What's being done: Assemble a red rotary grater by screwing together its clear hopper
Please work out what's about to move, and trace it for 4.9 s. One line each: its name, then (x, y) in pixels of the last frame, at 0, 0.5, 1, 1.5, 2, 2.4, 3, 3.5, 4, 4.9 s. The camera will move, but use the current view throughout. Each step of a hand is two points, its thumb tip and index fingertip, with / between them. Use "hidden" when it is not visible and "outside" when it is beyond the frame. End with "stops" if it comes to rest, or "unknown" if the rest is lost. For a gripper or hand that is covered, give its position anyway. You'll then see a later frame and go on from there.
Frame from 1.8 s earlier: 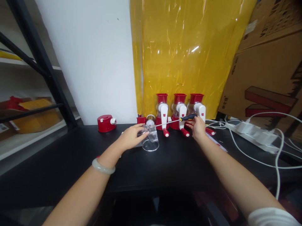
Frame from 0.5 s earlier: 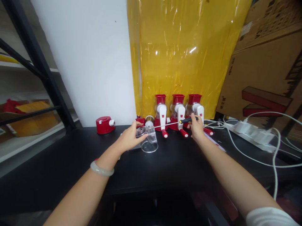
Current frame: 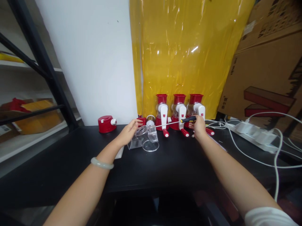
left hand: (138, 122)/(142, 123) (139, 122)/(143, 128) (143, 126)/(143, 127) stops

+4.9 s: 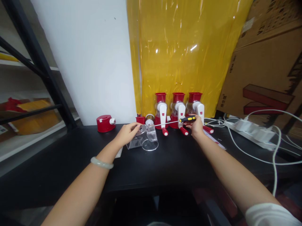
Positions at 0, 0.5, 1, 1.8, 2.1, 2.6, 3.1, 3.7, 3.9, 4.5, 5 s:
left hand: (141, 126)/(143, 127) (141, 126)/(143, 127) (140, 126)/(142, 127) (140, 126)/(142, 127) (140, 126)/(142, 127) (140, 126)/(142, 127) (140, 126)/(142, 128) (139, 125)/(142, 127) (135, 124)/(140, 125) (129, 122)/(135, 123) (126, 122)/(136, 126)

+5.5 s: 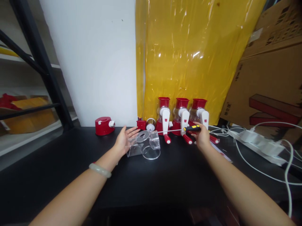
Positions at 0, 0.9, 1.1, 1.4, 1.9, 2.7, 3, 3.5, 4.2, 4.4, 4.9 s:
left hand: (127, 125)/(137, 127) (117, 125)/(123, 133) (114, 125)/(118, 135) (112, 125)/(118, 135) (112, 123)/(119, 134) (114, 123)/(123, 131) (115, 122)/(124, 130) (116, 122)/(124, 130) (117, 121)/(125, 130) (119, 120)/(126, 130) (131, 125)/(128, 128)
right hand: (199, 124)/(195, 123) (201, 121)/(199, 127) (200, 121)/(199, 129) (204, 123)/(197, 125) (200, 121)/(198, 127) (202, 121)/(197, 126) stops

